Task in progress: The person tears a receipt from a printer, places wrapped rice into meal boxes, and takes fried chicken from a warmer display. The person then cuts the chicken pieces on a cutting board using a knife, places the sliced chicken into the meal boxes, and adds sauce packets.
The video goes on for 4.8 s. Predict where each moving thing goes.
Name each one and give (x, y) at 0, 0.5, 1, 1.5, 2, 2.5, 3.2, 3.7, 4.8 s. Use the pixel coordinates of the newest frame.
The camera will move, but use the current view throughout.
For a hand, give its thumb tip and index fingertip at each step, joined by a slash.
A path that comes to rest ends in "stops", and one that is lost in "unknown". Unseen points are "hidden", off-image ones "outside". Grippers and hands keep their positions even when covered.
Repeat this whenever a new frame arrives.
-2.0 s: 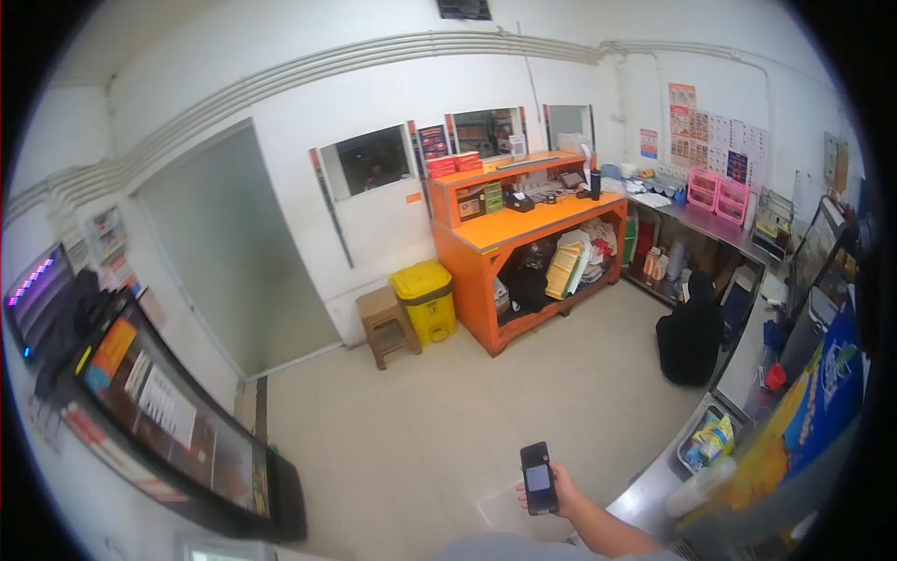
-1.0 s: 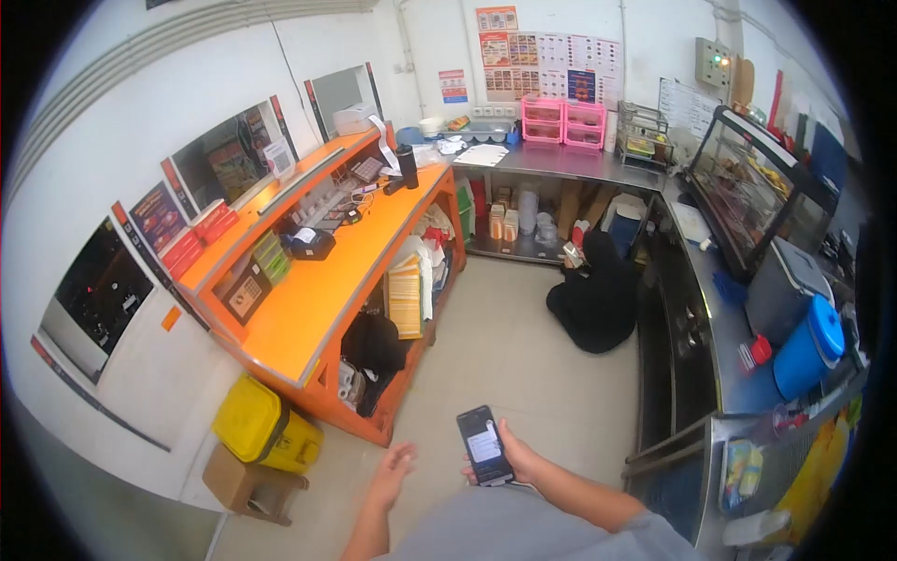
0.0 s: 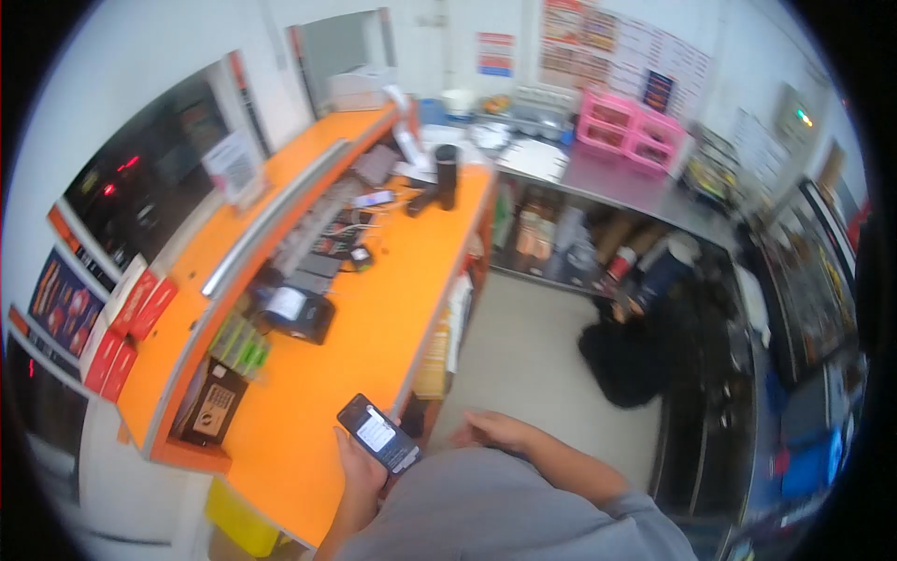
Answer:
black smartphone: (378, 433) (312, 432) (309, 424) (302, 415) stops
left hand: (331, 425)/(367, 408) (283, 432)/(300, 428) (300, 419)/(290, 432) (273, 300)/(263, 307) (268, 287)/(260, 289) (289, 301)/(265, 300) (290, 303)/(269, 298) (291, 301)/(271, 298) (291, 310)/(272, 307)
right hand: (466, 412)/(454, 433) (440, 320)/(438, 319) (407, 272)/(407, 270) (414, 275)/(416, 274) (411, 272)/(408, 270) (318, 254)/(306, 244) (317, 259)/(311, 253) (319, 265)/(310, 257) (326, 262)/(330, 257)

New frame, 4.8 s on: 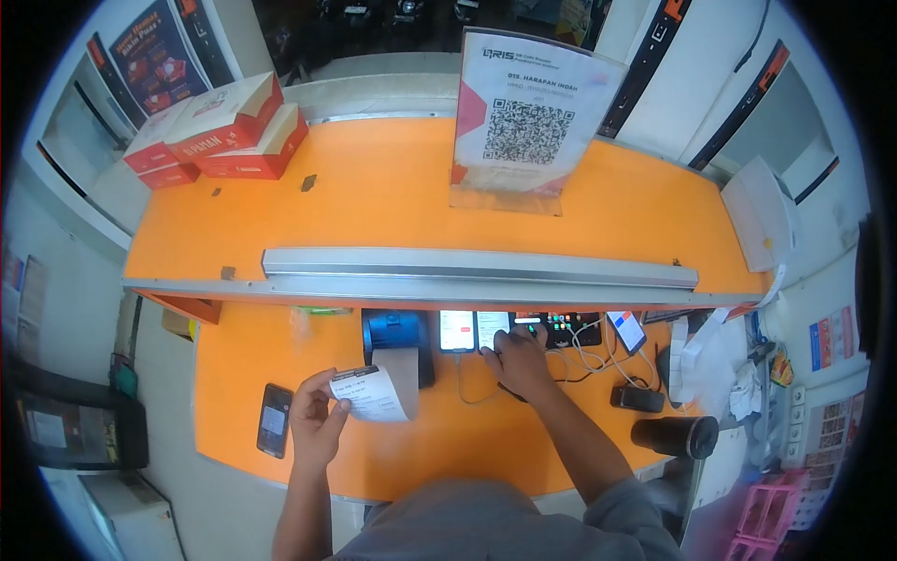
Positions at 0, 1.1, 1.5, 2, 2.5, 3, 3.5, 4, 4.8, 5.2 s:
long printed receipt: (376, 391) (375, 401) (387, 405) (424, 416) (426, 428) (413, 420) (413, 418) (417, 417) (427, 390) (385, 431)
left hand: (348, 403)/(334, 373) (345, 418)/(331, 387) (365, 429)/(356, 398) (430, 475)/(439, 449) (436, 501)/(456, 473) (422, 487)/(430, 455) (410, 462)/(414, 428) (431, 476)/(438, 446) (376, 411)/(375, 378) (373, 412)/(373, 380)
right hand: (486, 352)/(500, 349) (455, 377)/(464, 371) (454, 406)/(461, 399) (462, 474)/(456, 441) (465, 496)/(464, 477) (499, 330)/(502, 304) (497, 320)/(499, 298) (454, 473)/(440, 445) (444, 452)/(472, 456) (370, 529)/(384, 530)

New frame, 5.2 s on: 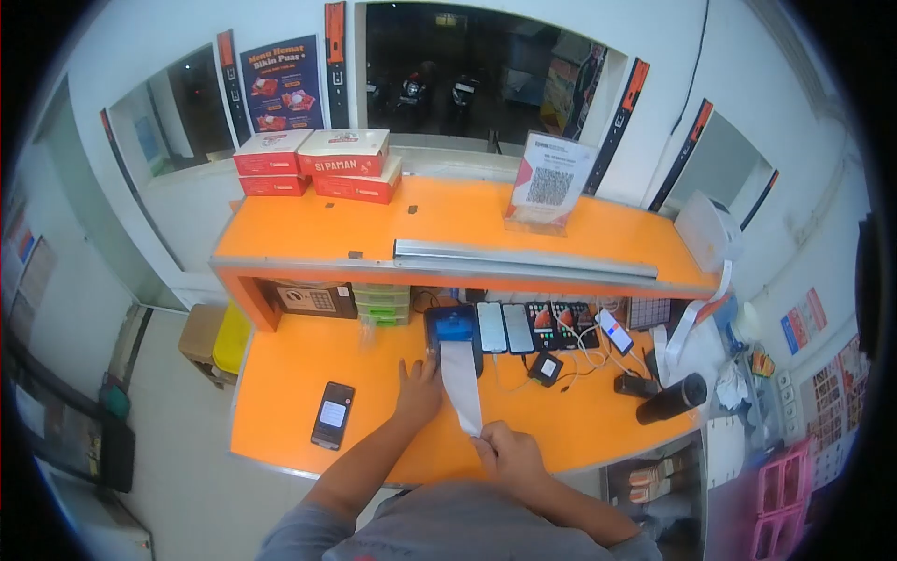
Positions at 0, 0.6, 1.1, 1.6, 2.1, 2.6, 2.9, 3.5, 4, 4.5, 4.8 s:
long printed receipt: (461, 387) (447, 397) (405, 425) (534, 398) (569, 399) (574, 403) (560, 443) (484, 467) (481, 465) (482, 457) (485, 439)
left hand: (438, 391)/(440, 363) (437, 390)/(440, 360) (453, 391)/(446, 353) (466, 438)/(486, 416) (468, 427)/(464, 433) (471, 428)/(461, 432) (482, 441)/(478, 439) (477, 452)/(469, 449) (423, 446)/(420, 439) (402, 449)/(401, 443) (398, 423)/(393, 421)
right hand: (475, 438)/(487, 435) (428, 460)/(441, 454) (430, 495)/(436, 484) (611, 339)/(612, 337) (647, 331)/(645, 346) (651, 340)/(651, 353) (617, 362)/(628, 334) (486, 442)/(482, 445) (566, 456)/(565, 456) (575, 435)/(571, 440) (577, 422)/(575, 430)

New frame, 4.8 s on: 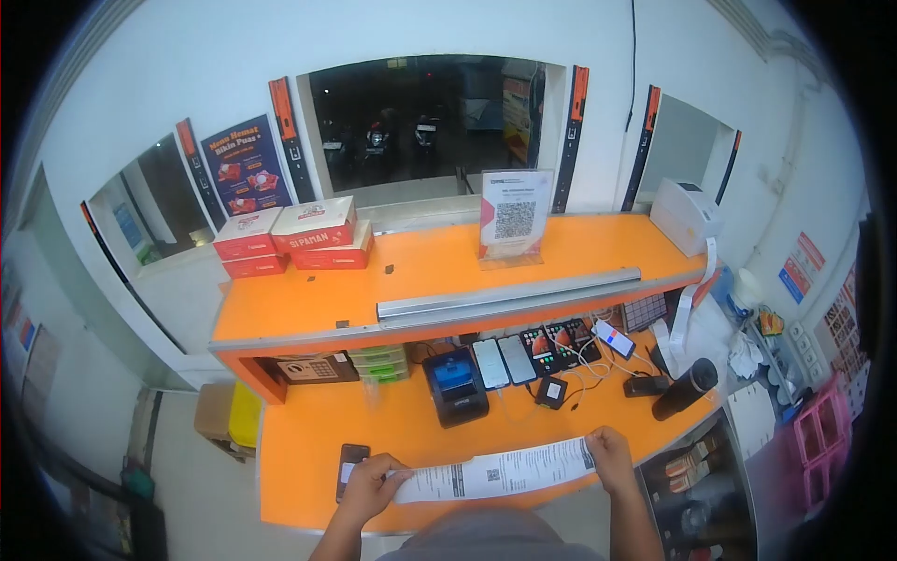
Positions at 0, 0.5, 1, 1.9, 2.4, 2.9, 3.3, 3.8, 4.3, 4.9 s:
long printed receipt: (498, 474) (510, 457) (587, 436) (489, 329) (488, 328) (494, 330) (484, 328) (524, 316) stops
short torn receipt slip: hidden hidden (420, 437) (431, 475) (431, 474) (431, 474) (430, 475) (430, 475) (446, 477) outside
left hand: (410, 474)/(406, 473) (415, 454)/(412, 457) (395, 441)/(394, 444) (413, 481)/(408, 479) (414, 478)/(409, 479) (415, 480)/(408, 478) (415, 480)/(408, 478) (415, 480)/(408, 479) (428, 477)/(428, 476) outside
right hand: (588, 439)/(587, 446) (592, 425)/(589, 431) (594, 425)/(591, 425) (492, 301)/(495, 294) (498, 326)/(488, 313) (494, 339)/(504, 307) (478, 350)/(486, 317) (520, 331)/(532, 301) (536, 414)/(553, 386) outside

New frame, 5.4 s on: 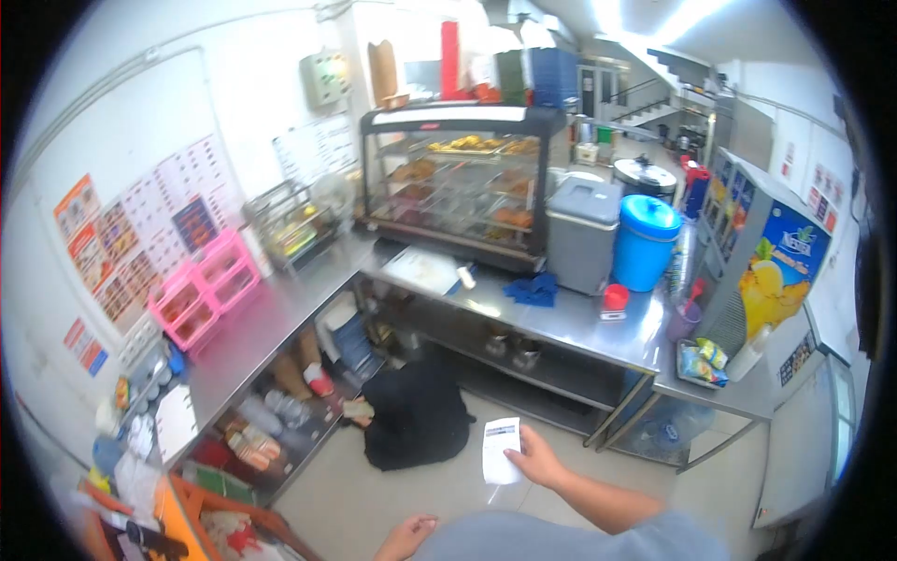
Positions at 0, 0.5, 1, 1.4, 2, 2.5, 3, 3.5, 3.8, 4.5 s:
short torn receipt slip: (502, 450) (544, 409) (529, 263) (510, 155) (509, 144) (472, 129) (454, 116) stops
left hand: (431, 523)/(433, 519) (539, 405)/(543, 397) (522, 253)/(523, 250) (502, 140)/(508, 142) (502, 132)/(507, 134) (466, 117)/(468, 119) (448, 107)/(447, 100) stops
right hand: (503, 454)/(504, 433) (554, 410)/(559, 384) (566, 317)/(571, 299) (596, 302)/(596, 294) (594, 299)/(592, 294) (567, 290)/(568, 287) (511, 273)/(512, 270) (504, 267)/(507, 267) (497, 271)/(500, 269) (501, 260)/(504, 256)

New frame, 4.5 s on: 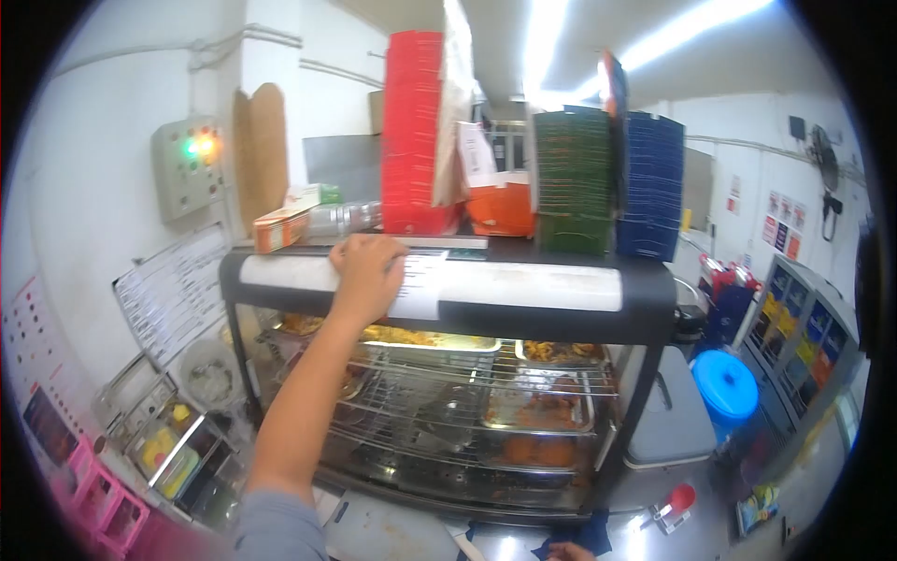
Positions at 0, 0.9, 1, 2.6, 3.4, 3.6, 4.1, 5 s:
blue cardboard meal box: hidden (647, 125) (647, 125) (647, 108) (658, 117) (671, 120) (681, 109) (814, 161)
left hand: (400, 265)/(404, 255) (385, 482)/(381, 467) (378, 494)/(376, 481) (407, 525)/(407, 513) (470, 392)/(458, 345) (612, 275)/(578, 185) (626, 211)/(605, 154) (628, 208)/(604, 155)
right hand: (552, 559)/(553, 545) (637, 119)/(638, 118) (632, 114)/(633, 113) (628, 96)/(636, 105) (635, 102)/(634, 107) (648, 107)/(646, 109) (656, 92)/(661, 97) (822, 168)/(824, 169)

